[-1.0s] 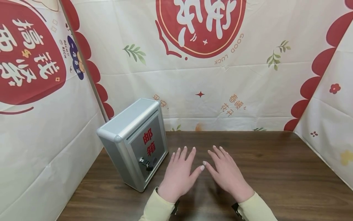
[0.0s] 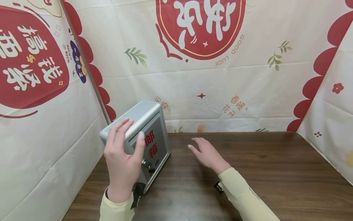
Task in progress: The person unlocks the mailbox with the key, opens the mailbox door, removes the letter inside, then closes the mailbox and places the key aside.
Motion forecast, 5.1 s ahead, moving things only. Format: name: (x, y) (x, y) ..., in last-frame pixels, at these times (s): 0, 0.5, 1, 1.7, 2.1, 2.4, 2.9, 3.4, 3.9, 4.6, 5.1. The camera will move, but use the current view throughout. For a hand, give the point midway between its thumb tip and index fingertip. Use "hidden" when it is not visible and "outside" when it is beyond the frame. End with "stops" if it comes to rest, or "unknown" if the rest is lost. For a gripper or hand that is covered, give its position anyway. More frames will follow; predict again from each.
silver metal mailbox: (138, 144) (140, 145) (140, 144) (140, 144) (140, 144) (142, 145) (152, 145) (169, 143) (183, 143) (195, 141) (201, 140)
left hand: (144, 127) (122, 127) (122, 128) (124, 129) (124, 129) (125, 128) (134, 127) (151, 124) (164, 120) (175, 113) (178, 110)
right hand: (196, 143) (185, 138) (173, 137) (168, 131) (168, 132) (172, 133) (184, 136) (201, 141) (215, 145) (227, 149) (234, 152)

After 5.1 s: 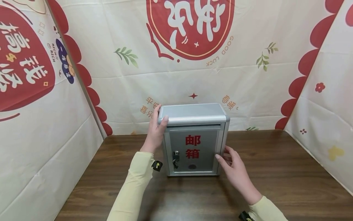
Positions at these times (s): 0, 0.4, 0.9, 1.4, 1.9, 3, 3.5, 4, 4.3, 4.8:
left hand: (170, 110) (169, 123) (169, 130) stops
right hand: (226, 150) (225, 149) (227, 149) (231, 147) (197, 160) (182, 158) (181, 161) (181, 161) (181, 162) (184, 168)

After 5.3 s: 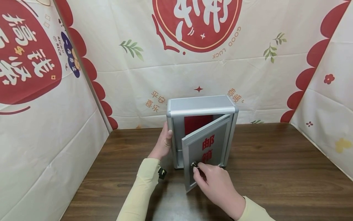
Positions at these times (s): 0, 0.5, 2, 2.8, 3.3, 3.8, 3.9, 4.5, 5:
black-headed keys: (197, 168) (211, 178) hidden hidden hidden hidden hidden hidden hidden
right hand: (203, 174) (219, 184) (229, 160) (266, 159) (281, 148) (285, 141) (284, 141) (282, 142) (256, 145)

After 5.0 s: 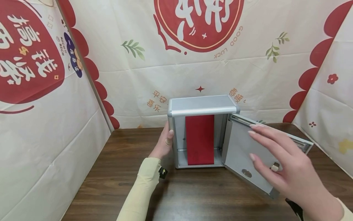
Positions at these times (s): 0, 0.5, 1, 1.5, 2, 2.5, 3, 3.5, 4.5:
red paper envelope: (200, 140) (200, 140) (200, 140) (200, 140) (199, 140) (198, 140) (195, 140) stops
right hand: (256, 146) (223, 140) (210, 141) (210, 139) (211, 137) (212, 138) (212, 136) (209, 139) (208, 139)

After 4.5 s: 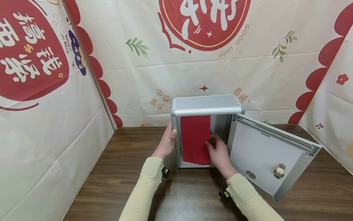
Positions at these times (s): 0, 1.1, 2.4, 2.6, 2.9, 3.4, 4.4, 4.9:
red paper envelope: (196, 139) (205, 143) (207, 184) (207, 192) (211, 194) (211, 197) (208, 189) (207, 188)
right hand: (212, 140) (224, 144) (222, 185) (220, 196) (217, 207) (214, 212) (211, 204) (211, 203)

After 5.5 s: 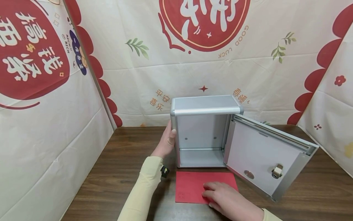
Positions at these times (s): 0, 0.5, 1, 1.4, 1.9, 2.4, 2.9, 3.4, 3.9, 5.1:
right hand: (209, 203) (212, 188) (226, 161) (244, 143) (265, 132) (268, 133) (265, 139) (254, 160) (246, 163) (208, 145)

